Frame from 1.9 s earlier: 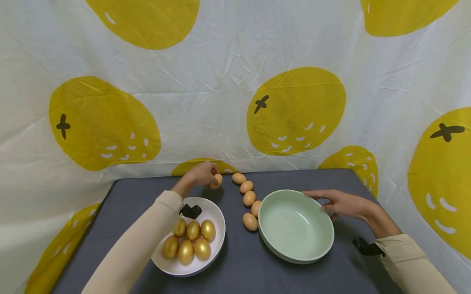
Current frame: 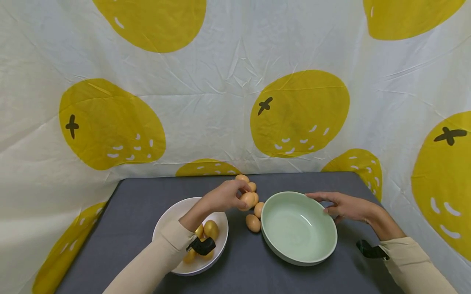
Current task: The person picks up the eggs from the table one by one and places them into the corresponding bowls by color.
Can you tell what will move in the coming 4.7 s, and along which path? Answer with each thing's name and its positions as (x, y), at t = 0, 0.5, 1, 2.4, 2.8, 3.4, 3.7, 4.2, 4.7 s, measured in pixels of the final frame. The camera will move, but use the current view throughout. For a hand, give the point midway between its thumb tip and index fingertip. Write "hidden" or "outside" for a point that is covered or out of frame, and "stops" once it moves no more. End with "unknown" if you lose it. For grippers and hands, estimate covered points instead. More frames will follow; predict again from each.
brown egg: (247, 201) (259, 209) (273, 218) (284, 241) stops
left hand: (254, 200) (268, 209) (281, 218) (291, 229) (281, 204) (259, 180) (252, 181) (250, 182) (249, 183)

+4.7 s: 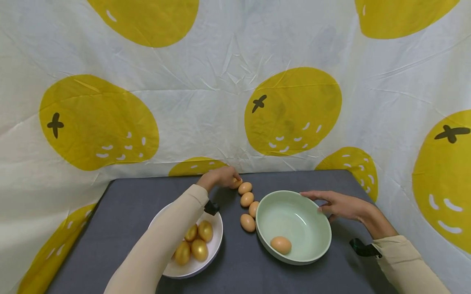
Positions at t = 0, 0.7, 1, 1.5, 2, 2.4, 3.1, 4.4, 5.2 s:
brown egg: (235, 182) (233, 185) (228, 190) (224, 193) (225, 186) (229, 186) (247, 191) (273, 209) (278, 226)
left hand: (244, 183) (243, 185) (236, 189) (231, 193) (234, 185) (238, 186) (255, 192) (282, 210) (286, 226)

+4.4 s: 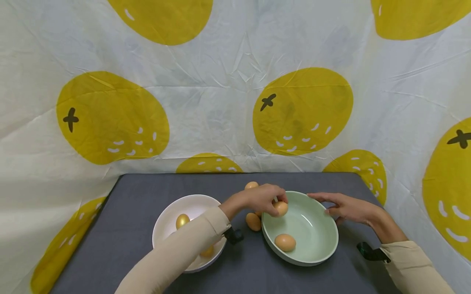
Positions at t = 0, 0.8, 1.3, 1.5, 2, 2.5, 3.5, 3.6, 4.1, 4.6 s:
brown egg: (280, 208) (284, 226) (281, 230) stops
brown egg: (251, 186) (251, 186) (251, 186) (251, 186) (251, 186) (251, 186) (249, 189) (247, 190) (240, 195) (242, 188)
left hand: (288, 210) (292, 226) (291, 226) (290, 215) (276, 193) (262, 183) (258, 188) (256, 190) (245, 195) (251, 187)

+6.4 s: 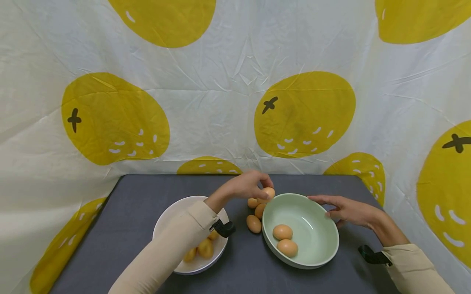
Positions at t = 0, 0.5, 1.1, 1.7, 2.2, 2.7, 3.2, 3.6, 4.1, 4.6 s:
brown egg: (266, 194) (278, 201) (284, 209) (285, 217) (283, 222) stops
left hand: (276, 195) (288, 200) (295, 210) (293, 218) (292, 221) (285, 201) (272, 192) (269, 192) (262, 196) (257, 198)

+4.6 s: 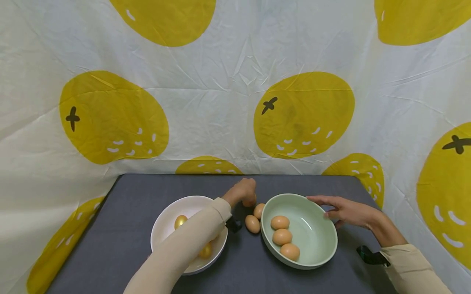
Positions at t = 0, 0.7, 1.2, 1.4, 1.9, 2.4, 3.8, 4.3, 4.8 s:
brown egg: (249, 199) (252, 187) (258, 191) (261, 193) (273, 200) (284, 208) (304, 235) (306, 246) (310, 243)
left hand: (255, 198) (259, 188) (264, 191) (269, 193) (281, 200) (292, 210) (311, 237) (313, 245) (303, 224)

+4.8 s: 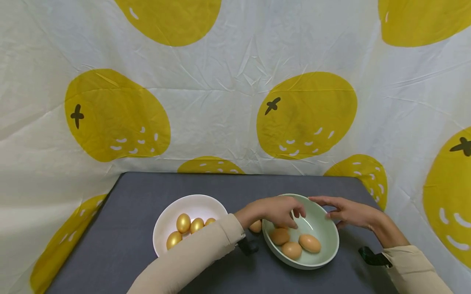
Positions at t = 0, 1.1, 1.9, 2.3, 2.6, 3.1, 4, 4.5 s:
brown egg: (260, 211) (260, 211) (259, 207) (259, 206) (260, 202) (262, 196) (268, 193) (275, 197)
left hand: (306, 224) (269, 202) (267, 207) (261, 208) (261, 206) (267, 197) (276, 195) (284, 200)

